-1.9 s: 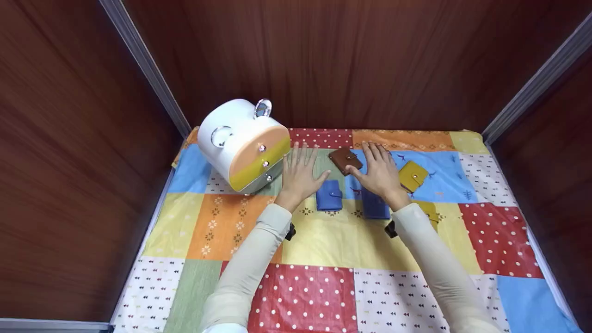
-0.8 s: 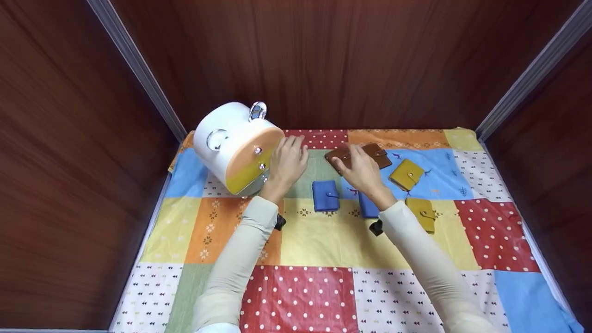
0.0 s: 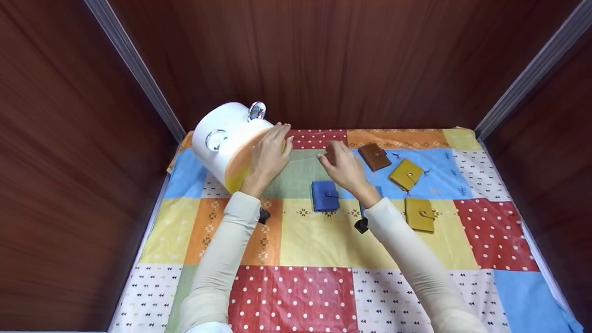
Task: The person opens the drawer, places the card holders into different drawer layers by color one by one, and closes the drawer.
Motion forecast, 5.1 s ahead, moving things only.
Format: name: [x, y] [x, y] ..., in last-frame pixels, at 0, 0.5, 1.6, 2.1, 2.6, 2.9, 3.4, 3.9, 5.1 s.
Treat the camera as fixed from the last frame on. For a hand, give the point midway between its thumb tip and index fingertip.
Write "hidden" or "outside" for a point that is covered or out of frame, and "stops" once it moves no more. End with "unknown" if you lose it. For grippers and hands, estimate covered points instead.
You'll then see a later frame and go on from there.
peach-orange drawer: [245, 152] [245, 152] [245, 152] [245, 152] [245, 152] [245, 152] [251, 145] [252, 143] [260, 143]
left hand: [295, 128] [282, 127] [261, 135] [257, 139] [257, 141] [256, 141] [257, 142] [257, 143] [252, 139]
right hand: [326, 147] [314, 147] [284, 145] [275, 147] [267, 151] [263, 151] [262, 149] [261, 148] [266, 151]

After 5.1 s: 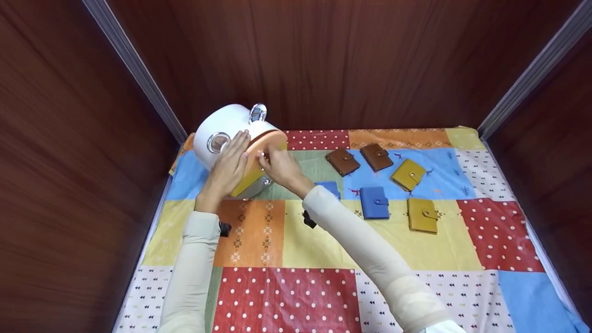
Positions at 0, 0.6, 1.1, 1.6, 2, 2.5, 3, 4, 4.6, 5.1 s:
peach-orange drawer: [259, 149] [261, 151] [263, 152] [265, 155] [267, 156] [268, 160] [271, 161] [273, 165] stops
right hand: [267, 153] [271, 156] [274, 159] [278, 161] [281, 164] [285, 168] [287, 172] [294, 179] stops

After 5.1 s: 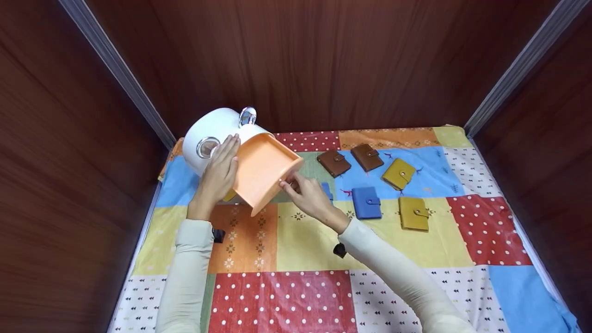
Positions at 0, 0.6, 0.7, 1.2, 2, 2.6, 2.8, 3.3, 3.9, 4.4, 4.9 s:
blue card holder: [327, 191] [327, 191] [327, 191] [327, 191] [327, 191] [327, 191] [327, 191] [316, 198] stops
right hand: [288, 181] [309, 168] [312, 167] [324, 169] [332, 176] [329, 187] [329, 190] [329, 191] [330, 189] [334, 185] [337, 188]

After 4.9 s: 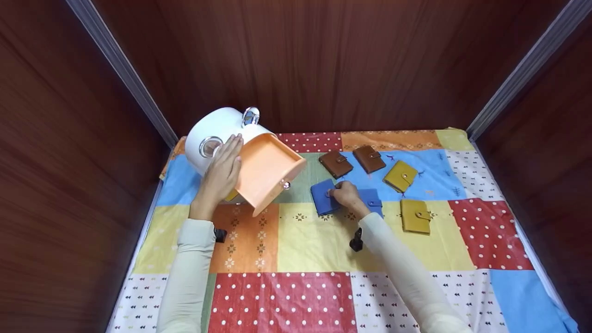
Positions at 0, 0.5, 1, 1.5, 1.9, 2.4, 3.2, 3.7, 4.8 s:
blue card holder: [325, 197] [325, 194] [326, 186] [329, 177] [330, 172] [332, 167] [330, 158] [329, 150] [316, 143]
right hand: [338, 189] [336, 185] [338, 175] [339, 167] [341, 162] [343, 156] [341, 147] [341, 139] [329, 131]

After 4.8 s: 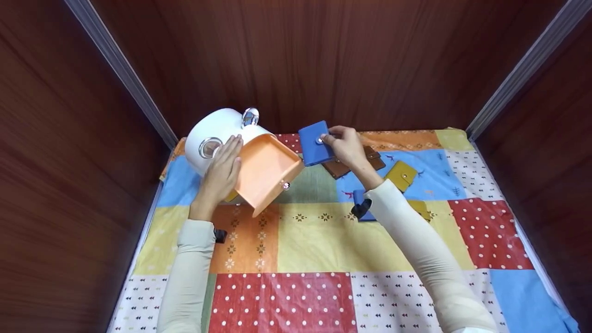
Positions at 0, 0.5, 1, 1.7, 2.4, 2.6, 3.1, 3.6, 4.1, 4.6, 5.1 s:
blue card holder: [315, 143] [307, 144] [296, 144] [283, 149] [269, 153] [264, 156] [258, 164] [256, 167] stops
right hand: [328, 131] [319, 133] [308, 133] [294, 137] [280, 140] [273, 145] [266, 154] [265, 156] [270, 157] [272, 155] [279, 151]

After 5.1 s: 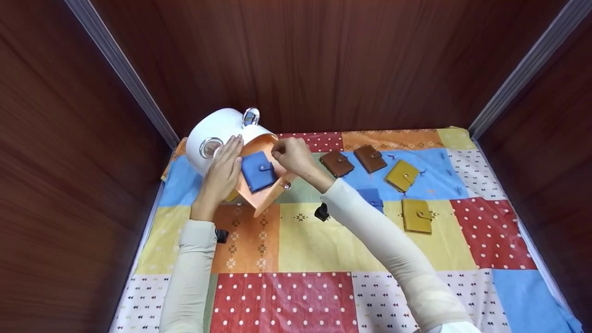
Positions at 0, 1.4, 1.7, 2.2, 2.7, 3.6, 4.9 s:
right hand: [279, 150] [318, 146] [328, 149] [343, 153] [354, 158] [369, 172] [379, 190]

